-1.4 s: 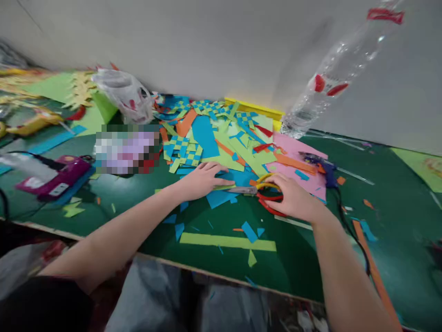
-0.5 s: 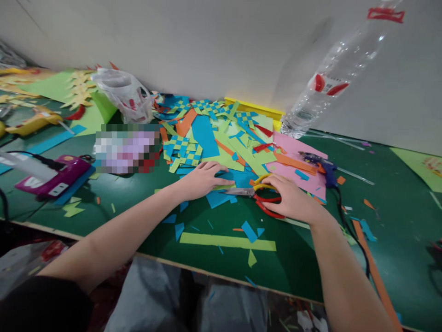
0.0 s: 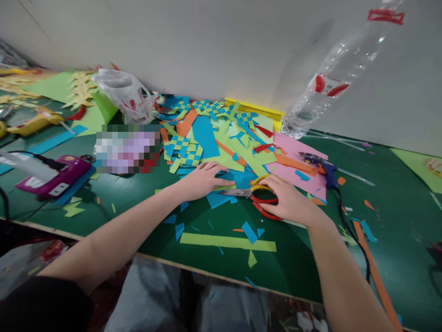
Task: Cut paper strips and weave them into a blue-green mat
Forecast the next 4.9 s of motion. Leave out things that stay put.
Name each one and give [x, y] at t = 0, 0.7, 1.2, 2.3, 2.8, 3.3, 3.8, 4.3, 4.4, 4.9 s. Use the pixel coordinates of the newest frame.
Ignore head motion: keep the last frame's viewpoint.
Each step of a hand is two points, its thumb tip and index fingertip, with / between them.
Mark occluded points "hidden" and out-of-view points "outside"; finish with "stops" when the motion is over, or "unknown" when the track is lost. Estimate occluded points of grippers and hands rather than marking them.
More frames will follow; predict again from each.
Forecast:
left hand: [218, 183]/[234, 184] [225, 182]/[237, 179] [218, 190]/[227, 172] [220, 186]/[235, 184] stops

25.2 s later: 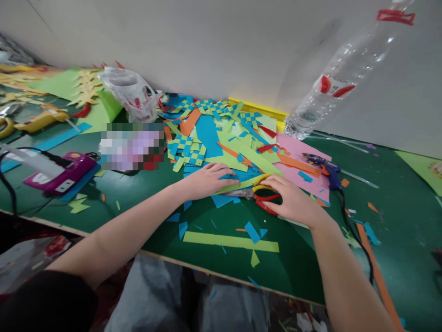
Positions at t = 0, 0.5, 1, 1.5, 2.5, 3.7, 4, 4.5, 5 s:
left hand: [225, 186]/[239, 183] [226, 187]/[238, 183] [226, 187]/[238, 182] [226, 187]/[238, 183] [227, 186]/[238, 179] [214, 196]/[227, 173] [221, 184]/[235, 180] [222, 188]/[237, 185] [224, 189]/[237, 180]
right hand: [263, 202]/[258, 187] [259, 203]/[254, 189] [260, 202]/[254, 189] [256, 205]/[252, 191] [260, 205]/[257, 191] [262, 206]/[258, 191] [262, 206]/[258, 191] [257, 208]/[252, 192] [255, 206]/[250, 192]

